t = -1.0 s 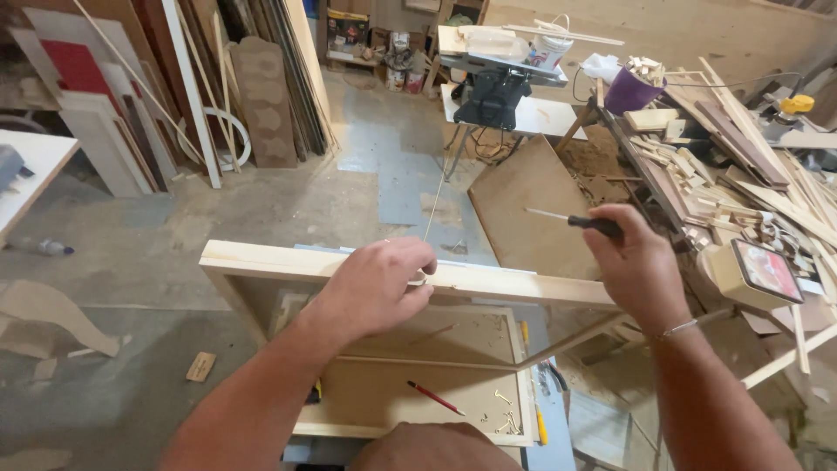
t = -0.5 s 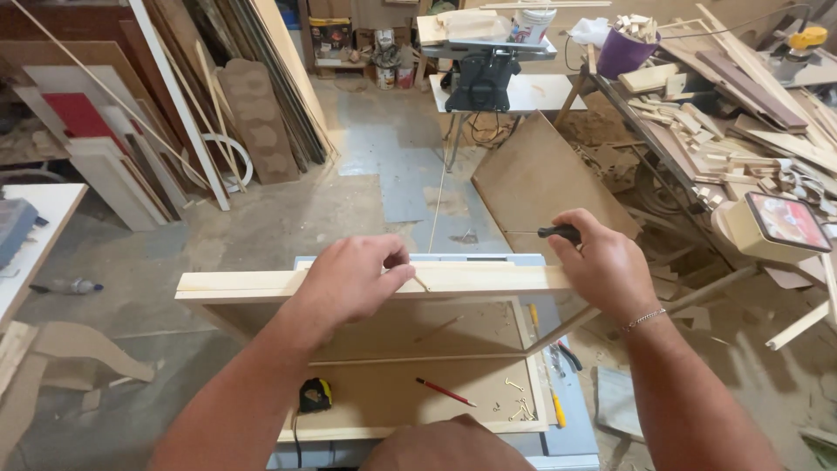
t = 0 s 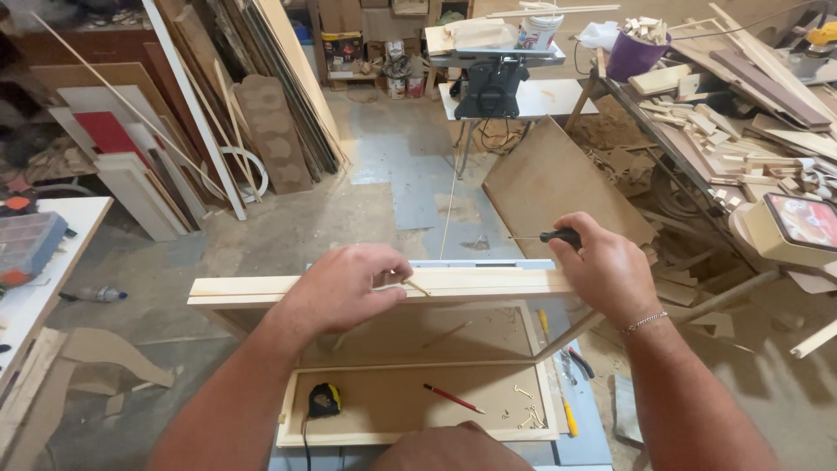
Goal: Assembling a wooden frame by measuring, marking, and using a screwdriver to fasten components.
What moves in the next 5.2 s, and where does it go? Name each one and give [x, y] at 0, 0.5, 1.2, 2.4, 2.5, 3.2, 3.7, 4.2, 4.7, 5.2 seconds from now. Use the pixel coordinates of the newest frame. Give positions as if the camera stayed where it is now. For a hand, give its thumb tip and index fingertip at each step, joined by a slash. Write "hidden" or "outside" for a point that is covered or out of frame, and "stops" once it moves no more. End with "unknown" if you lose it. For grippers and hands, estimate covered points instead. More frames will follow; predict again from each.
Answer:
black-handled screwdriver: [555, 237] [550, 237] [545, 234] [661, 213] [741, 258] [536, 408] [503, 390] [489, 388] [508, 398] [508, 398]
wooden frame with clear pane: [392, 317] [393, 316] [382, 315] [415, 309] [425, 308] [455, 305] [448, 308] [434, 311] [432, 310] [411, 306]
left hand: [400, 293]/[401, 278] [400, 285]/[398, 283] [396, 265]/[403, 269] [421, 275]/[414, 271] [433, 289]/[414, 271] [441, 293]/[418, 268] [434, 300]/[408, 272] [440, 296]/[409, 269] [437, 293]/[409, 268] [409, 302]/[383, 272]
right hand: [557, 243]/[559, 225] [551, 244]/[557, 226] [548, 241]/[551, 224] [671, 235]/[693, 231] [746, 288]/[774, 290] [549, 422]/[543, 410] [515, 408]/[516, 412] [507, 414]/[506, 416] [509, 425]/[504, 418] [518, 425]/[514, 426]

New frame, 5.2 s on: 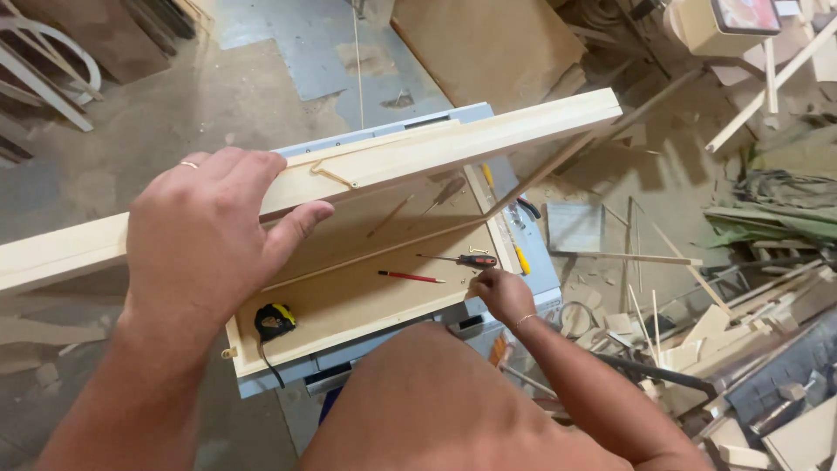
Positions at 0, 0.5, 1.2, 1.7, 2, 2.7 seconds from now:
wooden frame with clear pane: [333, 212] [308, 218] [298, 218] [286, 227] [287, 237] [273, 260]
small screw: hidden hidden hidden [439, 292] [432, 252] [267, 141]
left hand: [328, 207]/[275, 173] [321, 218]/[262, 185] [318, 222]/[258, 192] [315, 218]/[265, 181] [306, 195]/[299, 164] [256, 150]/[272, 164]
right hand: [478, 286]/[474, 288] [462, 290]/[460, 288] [468, 287]/[460, 275] [441, 295]/[451, 297] [434, 250]/[443, 251] [277, 133]/[285, 144]

